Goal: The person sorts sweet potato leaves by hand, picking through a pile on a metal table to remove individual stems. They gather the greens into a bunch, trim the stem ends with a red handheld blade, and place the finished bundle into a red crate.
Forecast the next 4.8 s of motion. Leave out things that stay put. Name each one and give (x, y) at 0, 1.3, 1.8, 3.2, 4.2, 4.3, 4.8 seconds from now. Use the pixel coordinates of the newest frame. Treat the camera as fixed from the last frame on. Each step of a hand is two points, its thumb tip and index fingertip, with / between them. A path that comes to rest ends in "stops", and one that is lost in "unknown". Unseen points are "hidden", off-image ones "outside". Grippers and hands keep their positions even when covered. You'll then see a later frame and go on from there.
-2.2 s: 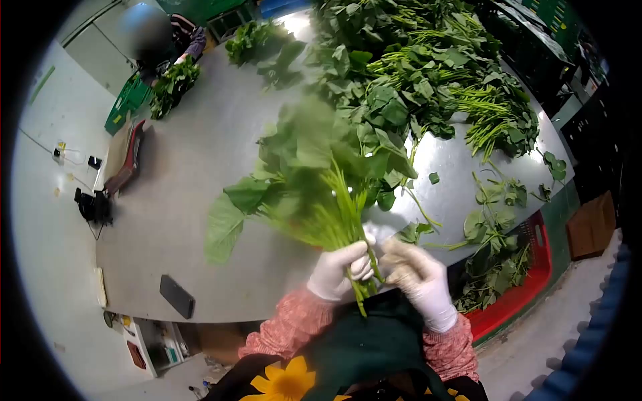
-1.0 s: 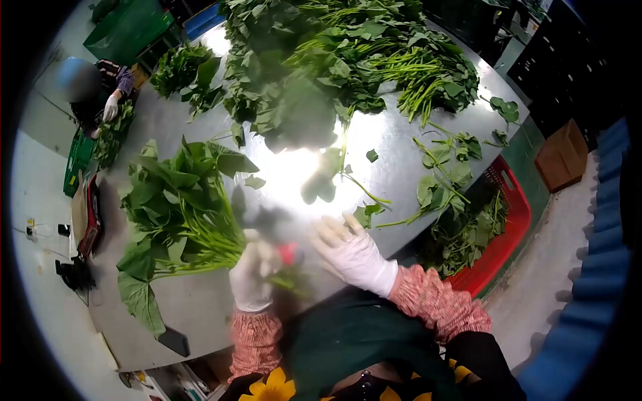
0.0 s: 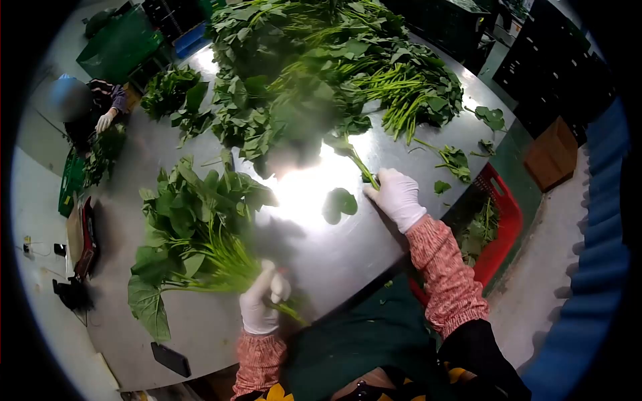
large bunch of sweet potato leaves: (206, 246) (216, 224) (209, 221) (257, 238) (239, 239) (207, 248) (212, 248)
handful of leafy stems: hidden (383, 90) (338, 102) (343, 174) hidden hidden hidden
thin leafy sprig: hidden hidden hidden (376, 215) (389, 233) (458, 209) hidden
left hand: (267, 268)/(270, 278) (269, 252)/(275, 255) (260, 247)/(262, 244) (324, 264)/(324, 254) (298, 265)/(300, 256) (263, 261)/(264, 250) (293, 278)/(291, 261)
right hand: (371, 187)/(380, 184) (397, 124)/(402, 99) (378, 97)/(376, 89) (350, 279)/(352, 270) (387, 250)/(365, 262) (447, 238)/(429, 242) (352, 297)/(352, 274)

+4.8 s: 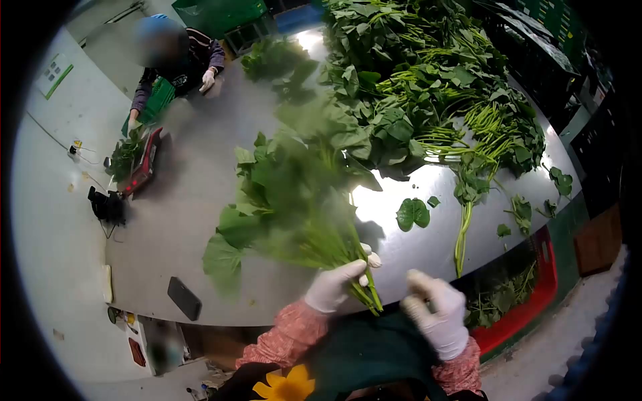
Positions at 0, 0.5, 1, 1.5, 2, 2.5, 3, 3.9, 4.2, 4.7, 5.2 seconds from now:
large bunch of sweet potato leaves: (296, 211) (302, 208) (340, 210) (352, 215) (357, 216) (355, 221) (328, 221) (322, 216) (321, 216) (320, 220) (335, 226)
long leafy sweet potato stem: (468, 206) (468, 206) (468, 206) (468, 206) (468, 206) (468, 206) (474, 205) (508, 213) (500, 210) (481, 220) (410, 224)
left hand: (362, 263)/(365, 247) (366, 280)/(376, 272) (367, 281)/(383, 280) (393, 284)/(395, 295) (389, 291)/(395, 297) (386, 294)/(392, 291) (378, 278)/(383, 274) (369, 272)/(375, 270) (370, 271)/(375, 267) (372, 269)/(376, 266) (389, 278)/(391, 268)
right hand: (408, 298)/(417, 276) (381, 300)/(377, 288) (380, 307)/(376, 296) (430, 222)/(442, 203) (434, 231)/(445, 205) (508, 222)/(508, 218) (464, 261)/(465, 263) (477, 267)/(468, 261) (464, 267)/(463, 260) (437, 282)/(441, 278) (395, 299)/(404, 292)

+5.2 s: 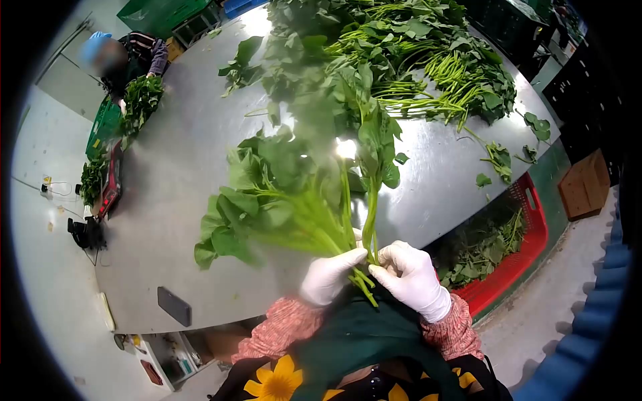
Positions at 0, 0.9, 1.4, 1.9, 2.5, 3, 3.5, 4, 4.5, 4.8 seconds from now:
large bunch of sweet potato leaves: (293, 200) (289, 203) (302, 202) (302, 195) (309, 199) (315, 195) (321, 190) (354, 192) (346, 189) (274, 177)
long leafy sweet potato stem: (374, 185) (335, 195) hidden hidden hidden hidden hidden hidden hidden hidden
left hand: (362, 248)/(363, 237) (348, 253)/(354, 237) (363, 258)/(366, 237) (362, 257)/(366, 236) (363, 257)/(367, 242) (369, 266)/(374, 266) (374, 263)/(376, 256) (387, 287)/(387, 274) (379, 281)/(380, 275) (339, 254)/(339, 240)
right hand: (374, 269)/(382, 261) (394, 234)/(387, 224) (363, 233)/(368, 229) (362, 236)/(366, 228) (365, 238)/(371, 233) (370, 246)/(373, 236) (505, 198)/(492, 188) (482, 147)/(486, 126) (551, 152)/(553, 154) (509, 191)/(510, 163)

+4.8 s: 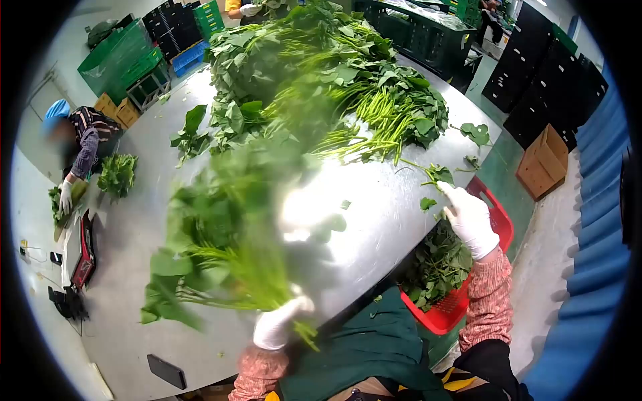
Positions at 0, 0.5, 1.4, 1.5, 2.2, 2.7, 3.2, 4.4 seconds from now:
large bunch of sweet potato leaves: (231, 246) (201, 253) (220, 264) (221, 265) (242, 265) (240, 271) (211, 278) (248, 264)
handful of leafy stems: (336, 150) (329, 153) (393, 164) (394, 165) (291, 260) (289, 267) hidden hidden
thin leafy sprig: hidden hidden hidden hidden (325, 261) (328, 264) (445, 220) hidden
left hand: (298, 301)/(296, 289) (264, 292)/(260, 283) (287, 296)/(285, 287) (293, 294)/(292, 287) (307, 293)/(312, 289) (302, 290)/(300, 282) (283, 287)/(276, 279) (309, 297)/(310, 284)
right hand: (448, 208)/(443, 183) (374, 143)/(369, 136) (403, 213)/(382, 224) (402, 222)/(379, 229) (327, 307)/(324, 303) (332, 289)/(334, 294) (425, 249)/(431, 255) (332, 302)/(323, 293)

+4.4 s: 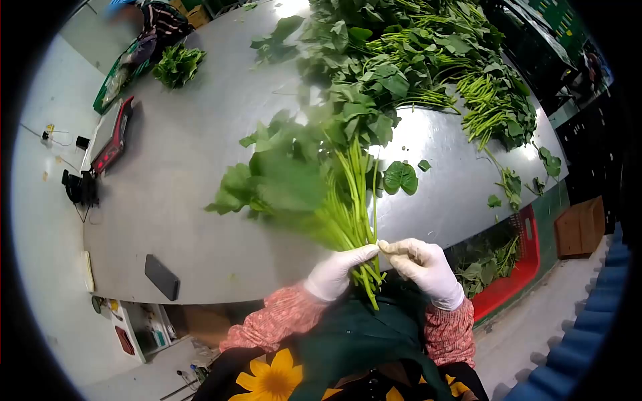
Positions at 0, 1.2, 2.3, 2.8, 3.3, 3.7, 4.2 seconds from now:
large bunch of sweet potato leaves: (316, 188) (245, 184) (268, 145) (279, 169) (280, 167) (284, 170) (298, 181)
branched stem with broad leaves: hidden hidden (453, 137) (445, 165) (470, 165) (498, 133) (432, 109)
left hand: (371, 249)/(375, 234) (361, 250)/(363, 239) (330, 208)/(328, 202) (348, 239)/(351, 230) (349, 235)/(352, 225) (349, 231)/(348, 228) (368, 238)/(369, 228)
right hand: (393, 262)/(386, 249) (359, 235)/(347, 228) (474, 192)/(478, 165) (469, 214)/(474, 207) (496, 204)/(490, 202) (490, 200)/(490, 198) (424, 235)/(431, 236)

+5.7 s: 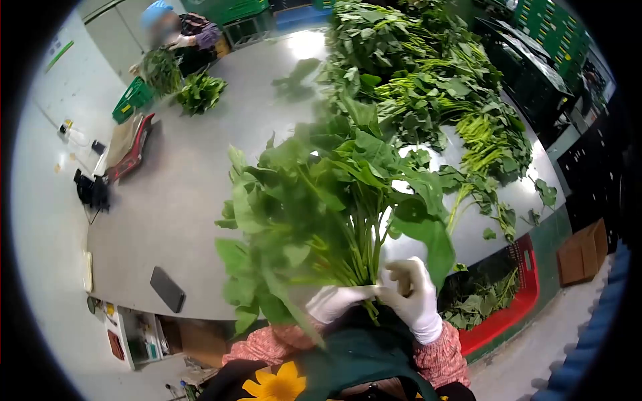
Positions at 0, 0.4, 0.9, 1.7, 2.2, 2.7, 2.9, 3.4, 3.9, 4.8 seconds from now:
large bunch of sweet potato leaves: (321, 211) (330, 217) (314, 210) (338, 215) (347, 213) (348, 216) (339, 215) (348, 219) (316, 208) (310, 210)
branched stem with broad leaves: (381, 195) (383, 188) (357, 197) hidden hidden hidden hidden hidden hidden hidden
long leafy sweet potato stem: (436, 199) (436, 199) (436, 199) (436, 199) (436, 199) (436, 199) (436, 199) (436, 199) (436, 199) (461, 193)
left hand: (375, 288)/(382, 281) (376, 283)/(386, 274) (363, 269)/(365, 256) (387, 293)/(391, 289) (387, 301)/(391, 294) (380, 293)/(384, 287) (374, 285)/(380, 276) (383, 291)/(388, 282) (367, 275)/(368, 265) (368, 275)/(367, 265)
right hand: (376, 288)/(391, 270) (385, 274)/(388, 270) (441, 256)/(436, 242) (412, 188)/(418, 187) (421, 199)/(429, 193) (540, 206)/(526, 198) (529, 223)/(513, 229) (400, 272)/(404, 259) (489, 240)/(488, 230) (447, 251)/(437, 248)

